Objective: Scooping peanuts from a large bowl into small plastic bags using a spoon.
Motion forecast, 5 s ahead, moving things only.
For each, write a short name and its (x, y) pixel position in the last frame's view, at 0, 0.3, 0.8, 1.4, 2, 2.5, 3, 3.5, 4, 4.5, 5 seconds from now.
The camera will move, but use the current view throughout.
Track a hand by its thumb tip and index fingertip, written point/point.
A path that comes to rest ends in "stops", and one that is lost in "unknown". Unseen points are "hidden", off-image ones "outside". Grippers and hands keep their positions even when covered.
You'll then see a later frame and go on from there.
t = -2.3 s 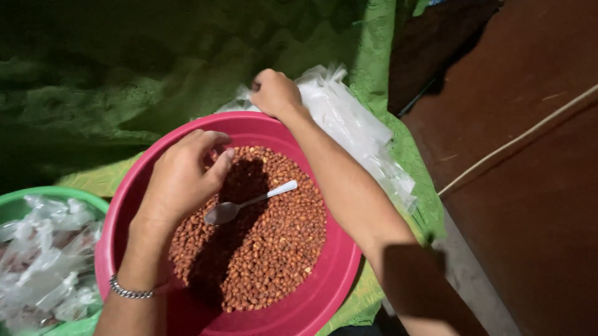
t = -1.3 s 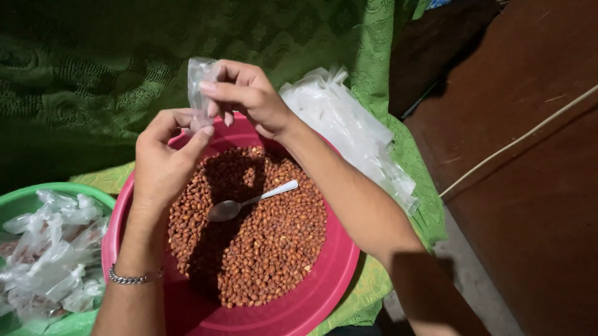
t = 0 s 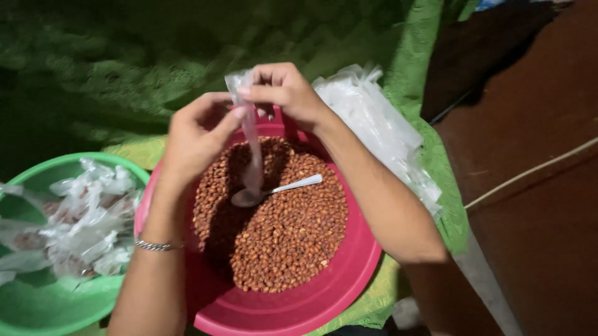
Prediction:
metal spoon: (275, 190) (275, 190) (275, 190) (261, 194) (262, 198) (267, 160) (256, 198) (250, 217) (268, 167) (277, 159) (291, 145)
small clear plastic bag: (250, 135) (241, 138) (236, 144) (221, 136) (229, 140) (225, 136) (212, 124) (224, 131) (229, 135) (198, 125) (241, 154)
left hand: (244, 111)/(243, 101) (232, 100)/(231, 99) (224, 97)/(224, 94) (212, 95)/(208, 91) (220, 101)/(217, 97) (224, 105)/(217, 95) (197, 88)/(201, 88) (216, 96)/(222, 97) (226, 105)/(222, 103) (195, 97)/(192, 98) (244, 155)/(240, 151)
right hand: (239, 94)/(248, 100) (237, 98)/(245, 97) (237, 111)/(240, 104) (276, 205)/(276, 195) (279, 191)/(277, 185) (283, 158)/(288, 152) (267, 185)/(270, 189) (262, 206)/(264, 213) (283, 167)/(288, 164) (287, 161)/(296, 156) (308, 149)/(312, 140)

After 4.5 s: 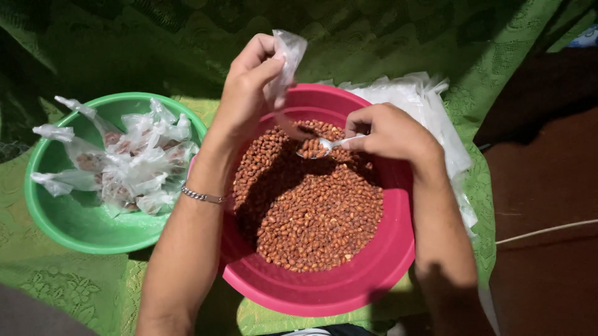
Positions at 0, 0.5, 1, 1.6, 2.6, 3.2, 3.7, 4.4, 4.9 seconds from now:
metal spoon: (335, 144) (352, 135) (353, 131) (376, 119) (388, 116) (374, 130) (375, 127) (397, 88) (351, 152)
small clear plastic bag: (278, 91) (298, 131) (311, 130) (327, 124) (344, 121) (249, 151) (249, 152) (325, 116) (313, 115)
left hand: (283, 64)/(280, 63) (300, 133)/(296, 129) (314, 135)/(311, 131) (338, 146)/(345, 112) (356, 116)/(332, 118) (341, 125)/(338, 128) (341, 123)/(335, 128) (334, 91)/(334, 101) (313, 74)/(314, 82)
right hand: (343, 149)/(353, 146) (366, 142)/(371, 135) (366, 142)/(371, 136) (390, 120)/(404, 113) (423, 107)/(417, 115) (400, 125)/(405, 124) (398, 124)/(406, 119) (427, 98)/(428, 89) (370, 151)/(366, 147)

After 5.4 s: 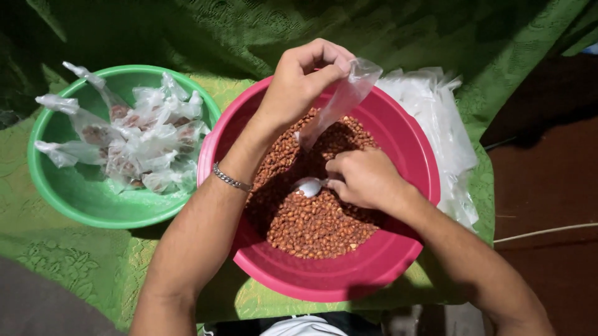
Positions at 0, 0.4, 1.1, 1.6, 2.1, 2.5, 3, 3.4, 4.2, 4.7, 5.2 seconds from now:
metal spoon: (320, 184) (347, 185) (441, 85) (459, 71) (326, 174) (323, 171) (341, 164) stops
small clear plastic bag: (336, 105) (337, 112) (341, 119) (335, 113) (328, 97) (332, 97) (369, 79) (372, 85) (339, 109) (328, 103) (342, 110)
left hand: (347, 65)/(347, 72) (347, 79)/(350, 88) (362, 92)/(360, 100) (355, 78)/(353, 86) (335, 51)/(335, 56) (347, 55)/(345, 56) (346, 58)/(359, 86) (355, 93)/(350, 114) (335, 103)/(327, 110) (325, 101)/(331, 107) (350, 100)/(362, 90)
right hand: (327, 184)/(334, 179) (355, 187)/(360, 191) (452, 87)/(477, 89) (468, 83)/(494, 84) (343, 165)/(341, 171) (333, 163)/(345, 153) (344, 88)/(341, 103) (366, 66)/(360, 68) (330, 122)/(329, 97) (350, 87)/(343, 96) (344, 103)/(331, 91)

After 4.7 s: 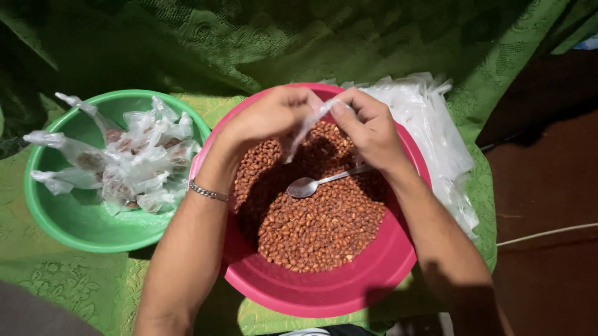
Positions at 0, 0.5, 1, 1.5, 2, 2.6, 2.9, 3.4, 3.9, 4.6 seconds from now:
small clear plastic bag: (315, 118) (330, 123) (319, 139) (312, 101) (327, 106) (321, 114) (332, 120) (342, 122) (340, 121) (187, 32)
left hand: (312, 116)/(318, 121) (336, 114)/(347, 104) (312, 129)/(312, 129) (311, 112)/(309, 116) (329, 101)/(326, 103) (330, 116)/(334, 116) (330, 107)/(337, 104) (333, 111)/(340, 97) (323, 101)/(325, 100) (162, 34)/(163, 28)
right hand: (334, 101)/(329, 110) (332, 116)/(318, 105) (326, 121)/(320, 113) (321, 114)/(314, 108) (311, 140)/(308, 136) (322, 116)/(324, 107) (328, 117)/(329, 114) (338, 113)/(341, 111) (335, 119)/(324, 112) (315, 129)/(312, 127)

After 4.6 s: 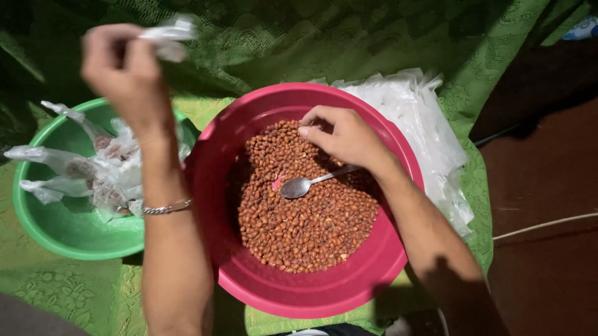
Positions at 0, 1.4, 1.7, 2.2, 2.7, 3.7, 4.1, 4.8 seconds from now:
small clear plastic bag: hidden hidden hidden (331, 87) (314, 95) (349, 116) (351, 139) (341, 99)
left hand: (142, 41)/(142, 35) (320, 126)/(325, 98) (315, 125)/(320, 105) (327, 133)/(323, 90) (305, 92)/(293, 90) (310, 95)/(310, 85) (304, 90)/(302, 91) (287, 121)/(283, 110)
right hand: (303, 131)/(300, 129) (386, 104)/(403, 85) (396, 100)/(392, 96) (345, 97)/(343, 84) (334, 98)/(331, 97) (335, 102)/(328, 85) (318, 109)/(318, 111) (333, 99)/(332, 86)

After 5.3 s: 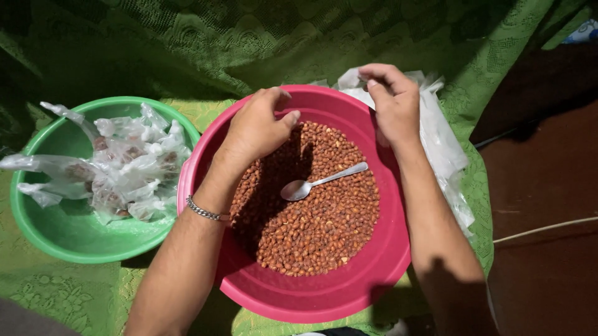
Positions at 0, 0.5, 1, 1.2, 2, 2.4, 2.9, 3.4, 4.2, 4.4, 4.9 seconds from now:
small clear plastic bag: (360, 86) (375, 91) (368, 109) (332, 85) (319, 89) (319, 89) (319, 89) (319, 89) (319, 89) (319, 89) (377, 47)
small clear plastic bag: hidden hidden hidden hidden hidden (399, 48) (312, 98) (294, 83) (237, 73) (234, 73) (248, 75)
left hand: (298, 113)/(289, 104) (301, 115)/(293, 105) (303, 120)/(297, 105) (301, 123)/(298, 108) (301, 115)/(296, 107) (299, 110)/(295, 101) (311, 88)/(310, 86) (259, 47)/(264, 46) (204, 40)/(206, 40) (212, 41)/(211, 37) (230, 47)/(231, 42)
right hand: (372, 83)/(360, 70) (406, 63)/(408, 47) (381, 86)/(380, 86) (350, 94)/(341, 67) (397, 107)/(385, 87) (407, 50)/(405, 44) (315, 92)/(316, 95) (305, 108)/(317, 114) (335, 191)/(339, 179) (310, 129)/(318, 131) (398, 29)/(392, 21)

